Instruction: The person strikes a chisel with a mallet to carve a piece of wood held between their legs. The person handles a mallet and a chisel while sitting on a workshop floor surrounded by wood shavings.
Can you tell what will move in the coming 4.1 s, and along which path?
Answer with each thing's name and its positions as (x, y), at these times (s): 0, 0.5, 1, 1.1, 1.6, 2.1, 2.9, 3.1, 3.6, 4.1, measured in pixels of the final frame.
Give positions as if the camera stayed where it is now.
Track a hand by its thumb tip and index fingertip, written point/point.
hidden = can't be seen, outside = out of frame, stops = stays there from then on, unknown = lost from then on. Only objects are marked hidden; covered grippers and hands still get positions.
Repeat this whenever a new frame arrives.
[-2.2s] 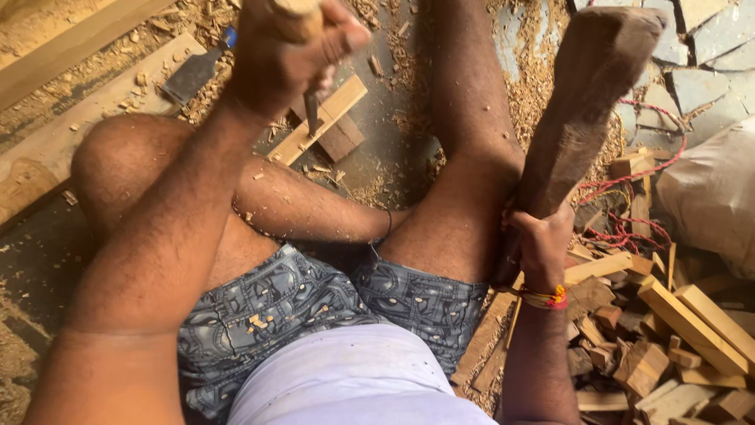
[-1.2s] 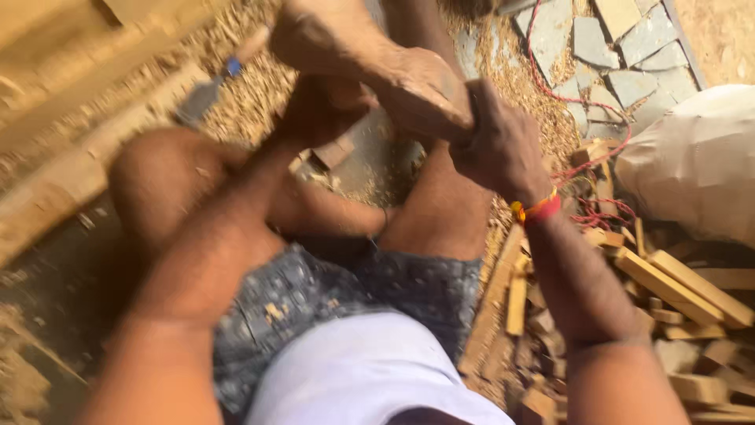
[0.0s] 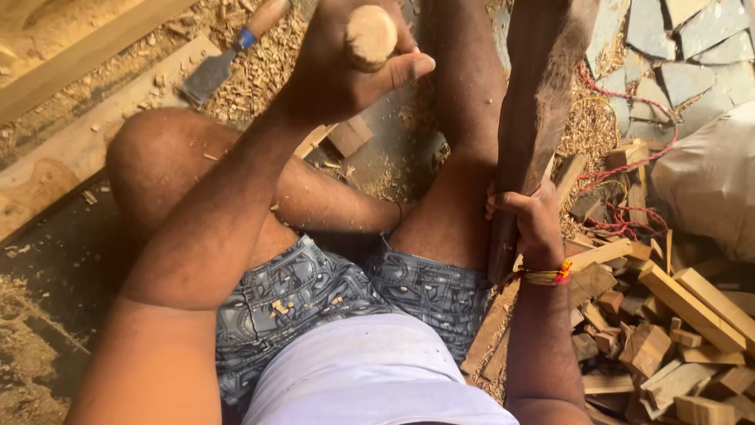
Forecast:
dark wooden mallet: (533, 112) (538, 115) (684, 95) (711, 154) (518, 47) (499, 45) (470, 42) (556, 60) (548, 137) (558, 137)
narrow chisel with round wooden handle: (368, 45) (381, 13) (416, 29) (414, 27) (403, 44) (407, 47) (386, 46) (395, 61) (435, 18) (393, 16)
left hand: (431, 58)/(405, 56) (427, 16)/(407, 18) (453, 61)/(423, 55) (451, 62)/(421, 54) (431, 69)/(406, 66) (432, 80)/(407, 75) (418, 92)/(419, 71) (421, 94)/(398, 86) (460, 59)/(449, 50) (434, 33)/(413, 9)
right hand: (503, 198)/(502, 183) (504, 197)/(507, 183) (570, 182)/(595, 155) (625, 170)/(661, 144) (565, 135)/(568, 100) (728, 130)/outside (537, 147)/(556, 110) (530, 182)/(559, 137) (512, 226)/(530, 195) (510, 222)/(528, 196)

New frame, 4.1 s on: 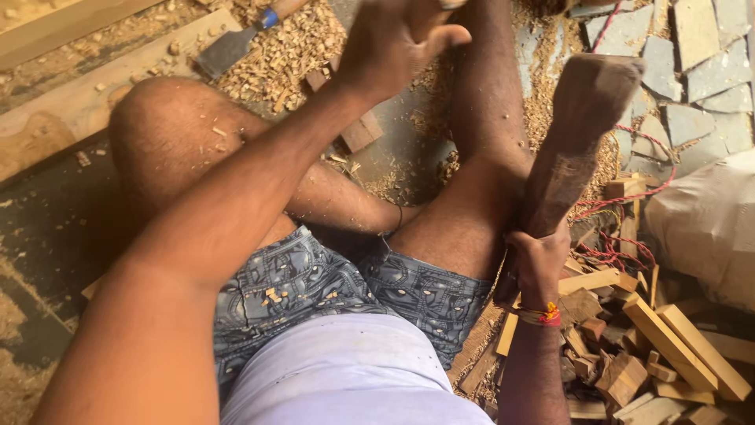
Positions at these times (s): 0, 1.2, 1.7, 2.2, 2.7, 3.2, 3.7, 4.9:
dark wooden mallet: (567, 159) (570, 158) (572, 155) (574, 157) (670, 196) (637, 117) hidden (555, 150)
narrow chisel with round wooden handle: (425, 18) hidden hidden (433, 47) (458, 66) (431, 40) (423, 53) hidden
right hand: (510, 237)/(530, 214) (512, 233)/(530, 211) (514, 233)/(532, 211) (518, 234)/(537, 211) (587, 225)/(624, 207) (602, 145)/(648, 119) outside (505, 235)/(524, 215)

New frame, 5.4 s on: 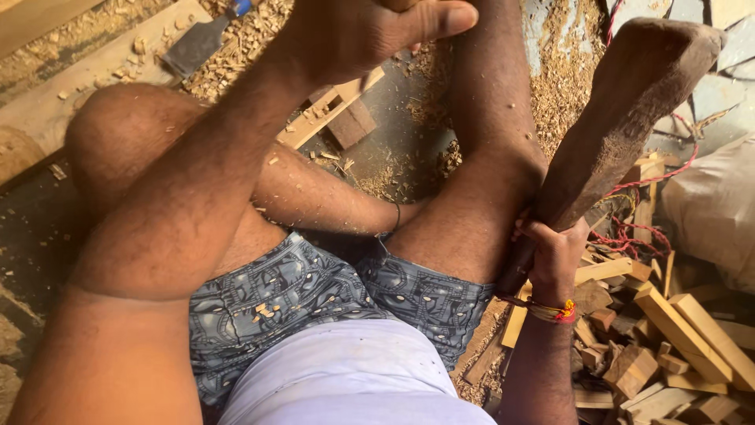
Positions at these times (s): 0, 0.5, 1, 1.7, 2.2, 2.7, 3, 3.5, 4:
dark wooden mallet: (604, 139) (595, 129) (594, 130) (644, 71) (653, 141) (713, 156) (576, 134) (566, 129) (581, 132)
narrow chisel with round wooden handle: (368, 68) (356, 55) (357, 60) (440, 41) (451, 41) (444, 11) outside outside outside
left hand: (461, 16)/(426, 39) outside/(428, 6) (449, 34)/(446, 14) (472, 94)/(472, 35) (467, 94)/(449, 76) (472, 35)/(450, 31) (507, 21)/outside (488, 16)/outside (465, 19)/outside
right hand: (530, 224)/(531, 212) (529, 220)/(532, 209) (533, 217)/(551, 200) (623, 170)/(673, 137) (611, 161)/(675, 115) (567, 201)/(608, 176) (522, 227)/(544, 200) (512, 221)/(534, 199) (519, 218)/(541, 196)

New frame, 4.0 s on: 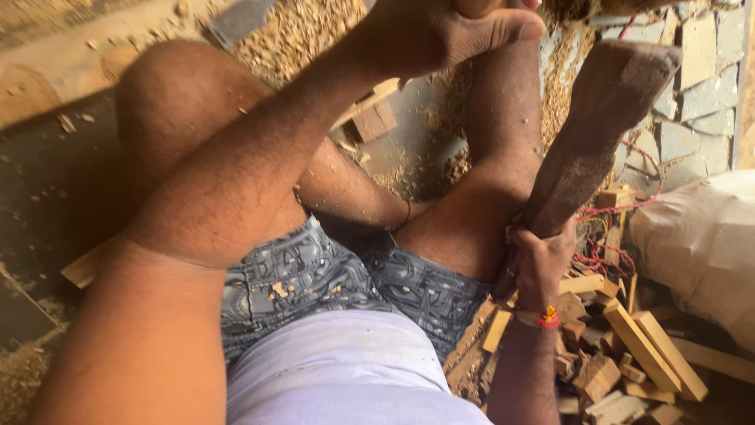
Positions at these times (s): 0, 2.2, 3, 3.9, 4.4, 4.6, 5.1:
dark wooden mallet: (580, 153) (666, 244) hidden (654, 159) (591, 128) (595, 126) (590, 135)
narrow chisel with round wooden handle: (472, 7) hidden (500, 60) (480, 54) (522, 17) (502, 20) (457, 26)
pale wood strip with mortise slot: (366, 103) hidden hidden hidden (348, 100) (346, 107) (342, 121)
right hand: (517, 226)/(539, 208) (602, 223)/(656, 211) unknown

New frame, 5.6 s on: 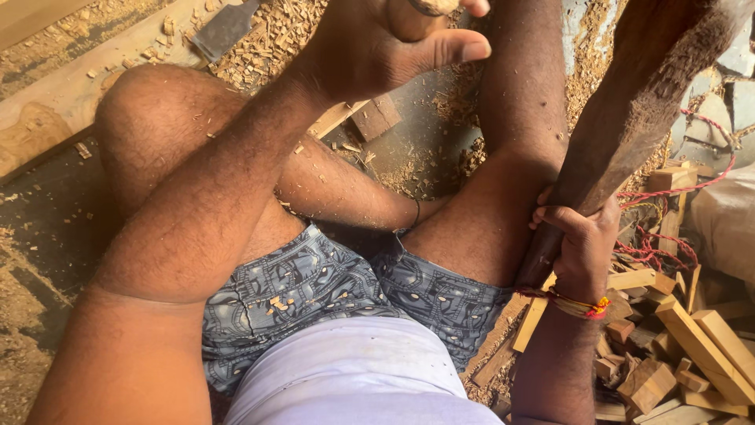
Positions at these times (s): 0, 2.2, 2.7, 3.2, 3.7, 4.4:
dark wooden mallet: (625, 118) (663, 121) (656, 133) (448, 60) (446, 75) (456, 39)
narrow chisel with round wooden handle: (410, 18) (371, 41) (369, 51) hidden hidden (369, 133)
left hand: (476, 60)/(463, 31) (424, 86)/(414, 79) (419, 100)/(415, 89) (417, 104)/(408, 94) (414, 113)/(406, 103) (427, 180)/(457, 141)
right hand: (548, 209)/(558, 190) (686, 101)/(706, 100) (642, 127)/(654, 129) (587, 126)/(588, 131) (565, 117)/(562, 76) (429, 96)/(488, 34)

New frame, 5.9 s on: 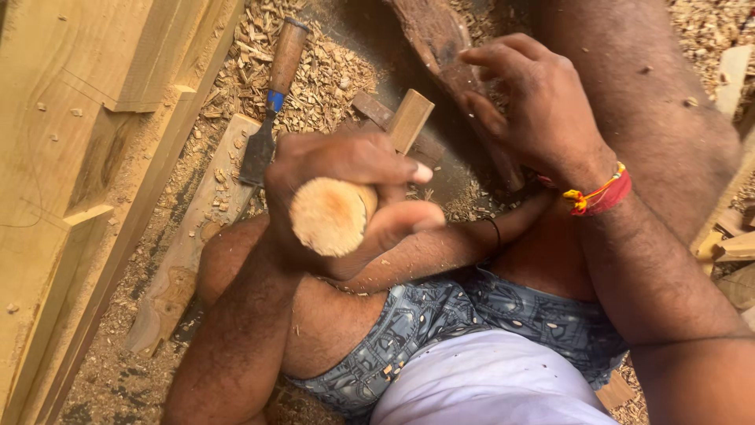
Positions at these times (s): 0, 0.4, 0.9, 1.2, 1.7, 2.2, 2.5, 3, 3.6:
narrow chisel with round wooden handle: (335, 213) hidden hidden hidden (416, 214) (395, 255) (374, 270) (343, 265) (453, 41)
pale wood strip with mortise slot: (403, 128) (403, 128) (403, 128) (403, 128) (403, 128) (403, 128) (403, 128) (379, 138) (365, 84)
left hand: (428, 214)/(414, 181) (505, 210)/(489, 193) (465, 226)/(453, 204) (468, 239)/(458, 214) (492, 214)/(478, 185) (440, 234)/(415, 232) (399, 299)/(368, 287) (340, 316)/(308, 253) (383, 170)/(359, 113)
right hand: (459, 100)/(459, 59) (362, 203)/(338, 177) (241, 319)/(224, 215) (255, 343)/(238, 246) (431, 145)/(409, 106) (514, 55)/(496, 36) (506, 54)/(485, 35) (421, 144)/(418, 101) (452, 67)/(459, 55)

